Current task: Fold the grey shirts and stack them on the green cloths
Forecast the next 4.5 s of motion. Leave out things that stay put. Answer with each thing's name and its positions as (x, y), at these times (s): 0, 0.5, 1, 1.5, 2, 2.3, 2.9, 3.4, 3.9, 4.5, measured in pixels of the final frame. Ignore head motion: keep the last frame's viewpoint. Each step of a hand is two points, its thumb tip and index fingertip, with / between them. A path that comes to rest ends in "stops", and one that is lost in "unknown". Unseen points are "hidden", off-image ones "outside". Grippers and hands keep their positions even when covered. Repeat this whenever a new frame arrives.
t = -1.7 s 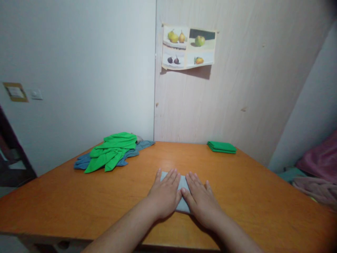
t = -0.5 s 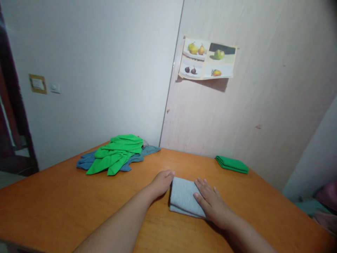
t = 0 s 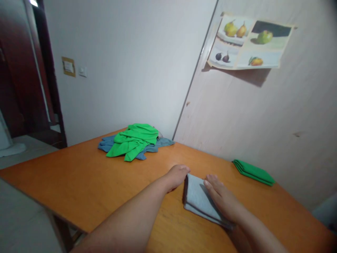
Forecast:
left hand: (191, 171)/(189, 176) (188, 180)/(193, 175) (189, 181)/(195, 179) (188, 179)/(193, 178) (188, 181)/(192, 179) (188, 180)/(192, 177) (189, 183)/(192, 180) (188, 180)/(191, 178) stops
right hand: (204, 184)/(206, 177) (208, 188)/(207, 180) (208, 189)/(208, 180) (203, 196)/(206, 181) (202, 202)/(201, 180) (201, 206)/(196, 186) (205, 197)/(197, 183) (203, 203)/(197, 186) (203, 205)/(195, 188) (202, 205)/(194, 195)

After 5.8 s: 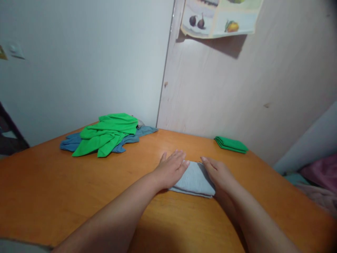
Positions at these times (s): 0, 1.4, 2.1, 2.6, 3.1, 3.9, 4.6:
left hand: (189, 163)/(187, 155) (192, 179)/(186, 162) (192, 181)/(186, 162) (193, 181)/(186, 162) unknown

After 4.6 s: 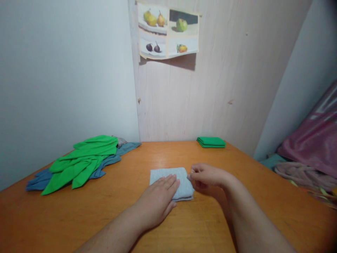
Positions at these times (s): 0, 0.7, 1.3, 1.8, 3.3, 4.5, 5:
folded grey shirt: (171, 184) (171, 184) (171, 183) (168, 173) (170, 190) (160, 171) (158, 171)
left hand: (172, 205)/(180, 184) (171, 203)/(179, 187) (169, 199)/(175, 190) (165, 177)/(165, 178) (170, 184)/(177, 167) (152, 159)/(153, 159) (150, 162)/(152, 165)
right hand: (190, 180)/(195, 183) (187, 190)/(192, 183) (184, 183)/(191, 183) (187, 166)/(183, 153) (178, 173)/(174, 172) (173, 164)/(168, 173) (167, 171)/(163, 181)

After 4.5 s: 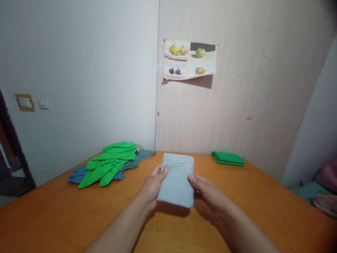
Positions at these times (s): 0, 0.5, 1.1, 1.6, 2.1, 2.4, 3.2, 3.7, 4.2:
folded grey shirt: (176, 181) (174, 180) (178, 181) (185, 190) (181, 192) (181, 193) (179, 194) (178, 192) (169, 176)
left hand: (170, 168)/(170, 168) (166, 171)/(168, 174) (171, 172)/(172, 171) (178, 177)/(179, 171) (176, 172)/(178, 169) (175, 172)/(177, 169) (173, 171)/(174, 169) (170, 169)/(173, 167) (153, 159)/(160, 159)
right hand: (190, 176)/(184, 185) (183, 182)/(178, 191) (188, 178)/(181, 179) (193, 173)/(188, 168) (190, 179)/(185, 172) (190, 179)/(186, 172) (194, 175)/(186, 169) (192, 178)/(184, 171) (193, 175)/(178, 178)

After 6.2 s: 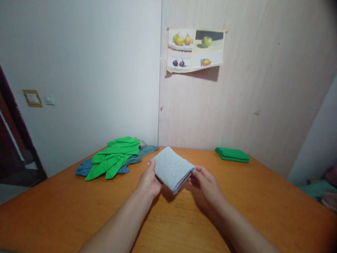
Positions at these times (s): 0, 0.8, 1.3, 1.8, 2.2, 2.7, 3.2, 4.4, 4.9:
folded grey shirt: (172, 169) (180, 170) (183, 173) (184, 183) stops
left hand: (156, 160)/(165, 158) (166, 166)/(168, 164) (171, 174)/(169, 172) (170, 177)/(166, 174) (179, 173)/(178, 162) (184, 185)/(182, 171) (183, 185)/(179, 172) (187, 192)/(178, 173) (187, 191)/(178, 173)
right hand: (193, 168)/(189, 170) (192, 171)/(187, 172) (195, 177)/(195, 175) (200, 175)/(203, 181) (194, 172)/(194, 165) (187, 182)/(190, 170) unknown

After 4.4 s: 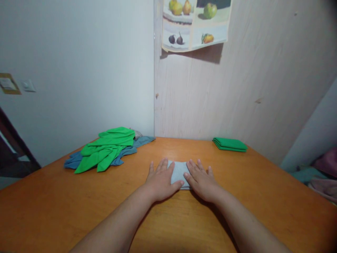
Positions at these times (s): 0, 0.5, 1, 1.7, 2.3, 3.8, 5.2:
folded grey shirt: (180, 175) (181, 174) (180, 175) (181, 173) (179, 175) (177, 173) (210, 150)
left hand: (183, 183)/(174, 164) (183, 182)/(174, 164) (162, 154)/(165, 153) (180, 180)/(181, 168) (169, 169)/(172, 164) (165, 183)/(172, 177) (178, 175)/(176, 163)
right hand: (185, 174)/(187, 164) (193, 164)/(191, 159) (205, 157)/(201, 160) (202, 160)/(199, 163) (203, 159)/(202, 165) (177, 187)/(176, 178) (219, 146)/(219, 145)

